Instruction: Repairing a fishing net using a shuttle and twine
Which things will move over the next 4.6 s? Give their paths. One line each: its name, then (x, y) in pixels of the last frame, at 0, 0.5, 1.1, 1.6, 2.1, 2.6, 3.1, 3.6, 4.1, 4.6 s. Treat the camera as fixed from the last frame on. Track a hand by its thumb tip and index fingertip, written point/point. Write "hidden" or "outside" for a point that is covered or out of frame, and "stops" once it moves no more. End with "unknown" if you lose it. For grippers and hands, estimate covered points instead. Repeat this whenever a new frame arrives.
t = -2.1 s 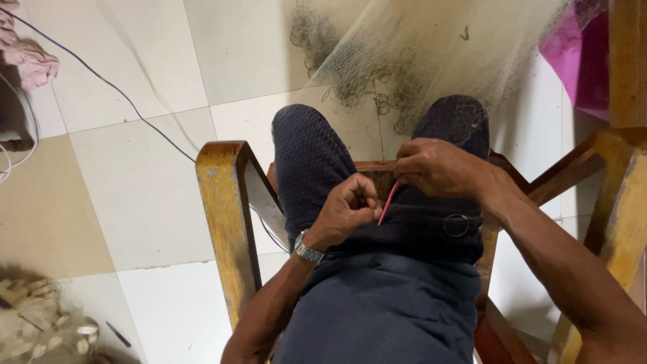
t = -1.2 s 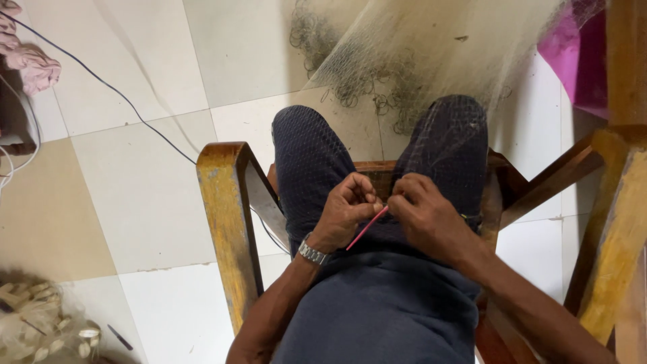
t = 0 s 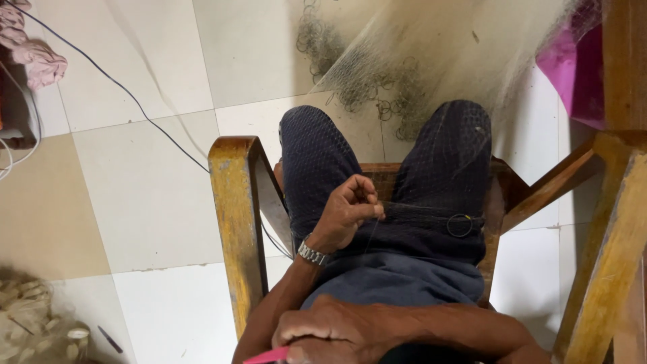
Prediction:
pink netting shuttle: (271, 356) (283, 334) (360, 308) (396, 234) (404, 231) (403, 228) (408, 223) (420, 220) (412, 225) (389, 264)
translucent fishing net with metal rings: (430, 79) (430, 73) (443, 71) (447, 73) (449, 69) (449, 70) (450, 69) (454, 70) (454, 65) (450, 61)
left hand: (382, 209)/(372, 194) (371, 208)/(366, 193) (369, 205)/(361, 190) (372, 206)/(364, 194) (373, 203)/(363, 192) (376, 204)/(366, 193) (374, 199)/(365, 188) (380, 205)/(371, 194) (377, 206)/(368, 196) (369, 205)/(360, 191)
right hand: (286, 349)/(286, 354) (299, 336)/(276, 329) (373, 311)/(354, 304) (405, 242)/(393, 235) (412, 237)/(398, 226) (409, 234)/(395, 226) (413, 232)/(402, 227) (425, 227)/(415, 219) (419, 232)/(411, 230) (401, 277)/(380, 263)

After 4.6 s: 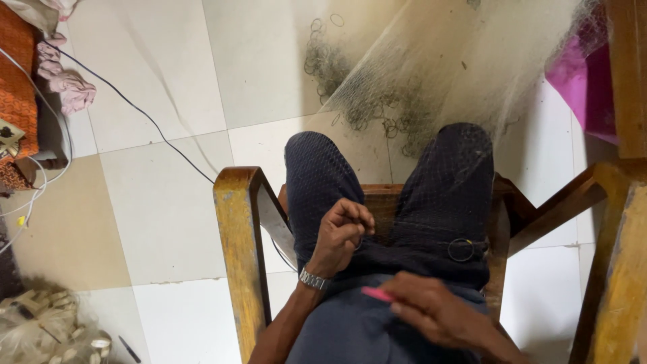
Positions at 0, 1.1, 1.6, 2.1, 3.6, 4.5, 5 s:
pink netting shuttle: (380, 294) (382, 231) (475, 163) (393, 218) (285, 328) (499, 326) (444, 291)
translucent fishing net with metal rings: (439, 96) (437, 94) (441, 95) (437, 94) (437, 101) (442, 110) (457, 108)
left hand: (364, 233)/(355, 220) (363, 248)/(359, 252) (364, 246)/(360, 251) (354, 229)/(356, 236) (352, 233)/(359, 232) (365, 235)/(354, 230) (395, 217)/(392, 206)
right hand: (391, 307)/(372, 293) (406, 221)/(389, 218) (462, 169)/(456, 162) (420, 207)/(408, 209) (297, 306)/(293, 307) (498, 347)/(480, 337) (445, 308)/(441, 309)

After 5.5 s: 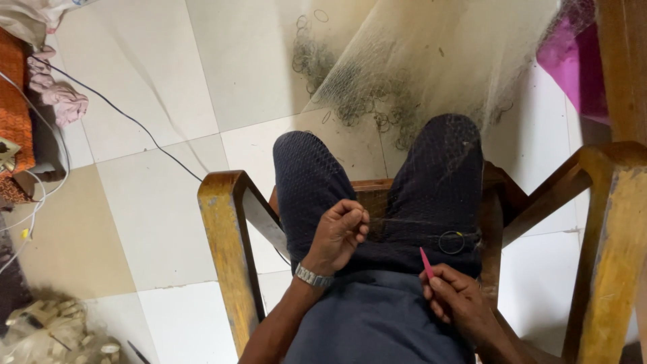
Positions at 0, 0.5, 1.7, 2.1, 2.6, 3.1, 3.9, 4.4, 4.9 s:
pink netting shuttle: (428, 266) (421, 270) (421, 280) (424, 280) (428, 275) (429, 276) (432, 269) (433, 261) (420, 273)
translucent fishing net with metal rings: (426, 91) (423, 91) (436, 87) (441, 83) (434, 79) (412, 77) (399, 83) (392, 86) (393, 90)
left hand: (361, 213)/(359, 212) (352, 215)/(351, 217) (381, 210)/(389, 208) (398, 212)/(399, 214) (387, 212)/(387, 219) (380, 218)/(381, 224) (369, 217)/(373, 222) (344, 220)/(350, 223) (359, 232)/(351, 222)

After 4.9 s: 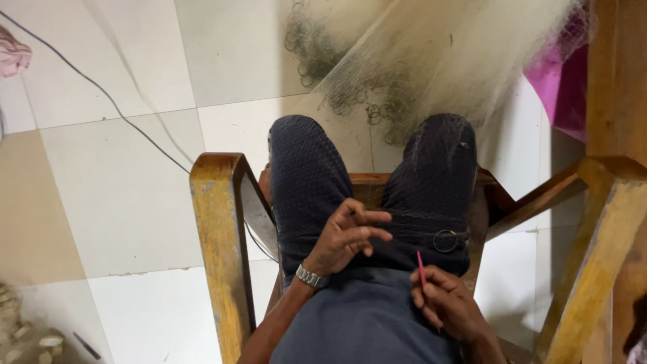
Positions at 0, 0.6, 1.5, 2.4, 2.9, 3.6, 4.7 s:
pink netting shuttle: (423, 273) (452, 306) (395, 322) (416, 272) (386, 300) (426, 350) (410, 264)
translucent fishing net with metal rings: (422, 85) (431, 87) (407, 96) (393, 104) (387, 108) (390, 106) (413, 116)
left hand: (371, 231)/(362, 219) (378, 229)/(376, 231) (392, 256)/(375, 239) (375, 247)/(367, 236) (376, 244)/(367, 238) (375, 246)/(366, 234) (369, 252)/(372, 228)
right hand: (426, 286)/(412, 280) (456, 319)/(439, 309) (401, 329)/(386, 330) (421, 289)/(412, 267) (398, 313)/(389, 300) outside/(415, 338) (427, 276)/(420, 267)

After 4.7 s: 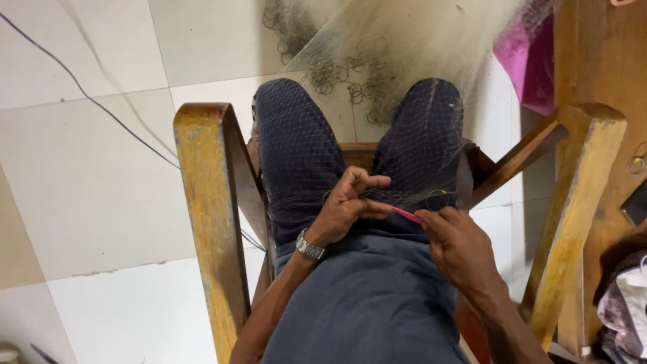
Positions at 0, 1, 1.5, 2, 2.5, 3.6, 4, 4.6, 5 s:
pink netting shuttle: (406, 214) (363, 209) (371, 191) (352, 186) (227, 236) (154, 230) (142, 210) (141, 199) (137, 191)
translucent fishing net with metal rings: (406, 61) (423, 63) (436, 67) (434, 68) (433, 66) (402, 71) (403, 71) (408, 71) (408, 71)
left hand: (365, 206)/(367, 181) (363, 212)/(360, 185) (353, 194)/(355, 171) (346, 189)/(349, 161) (340, 184)/(338, 165) (343, 183)/(330, 168) (348, 184)/(332, 168) (352, 184)/(333, 167) (351, 179)/(333, 171)
right hand: (424, 224)/(417, 216) (376, 216)/(373, 206) (389, 196)/(375, 172) (357, 192)/(354, 182) (258, 221)/(245, 225) (186, 222)/(166, 218) (174, 205)/(157, 199) (172, 196)/(155, 190) (170, 190)/(153, 185)

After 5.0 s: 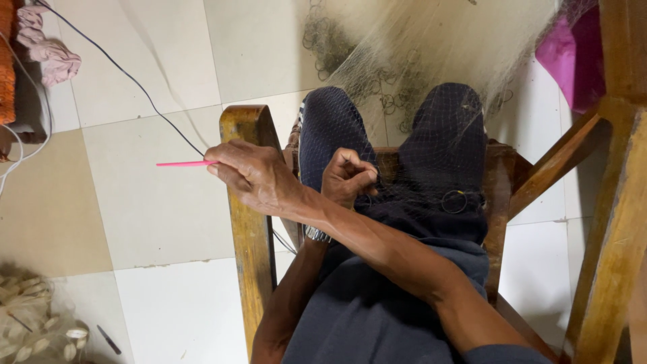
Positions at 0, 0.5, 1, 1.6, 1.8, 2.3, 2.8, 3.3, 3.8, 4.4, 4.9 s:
pink netting shuttle: (188, 163) (381, 102) (401, 187) (397, 182) (392, 175) (386, 168) (369, 149) (364, 148) (311, 98) (198, 118) (162, 153)
translucent fishing net with metal rings: (429, 69) (429, 69) (441, 69) (444, 70) (443, 68) (439, 68) (434, 67) (428, 68) (437, 67) (439, 65) (433, 66)
left hand: (374, 173)/(357, 165) (378, 175)/(363, 167) (379, 174)/(366, 165) (382, 171)/(365, 167) (382, 173)/(366, 168) (385, 173)/(368, 168) (386, 172)/(370, 167) (391, 173)/(374, 171) (381, 175)/(367, 170) (377, 177)/(360, 176) (375, 180)/(356, 171)
right hand: (213, 165)/(200, 159) (411, 98)/(399, 92) (413, 199)/(409, 190) (411, 196)/(405, 185) (405, 191)/(399, 176) (399, 183)/(400, 169) (378, 160)/(383, 153) (376, 153)/(379, 155) (334, 119)/(329, 119) (236, 140)/(242, 146) (195, 167)/(194, 167)

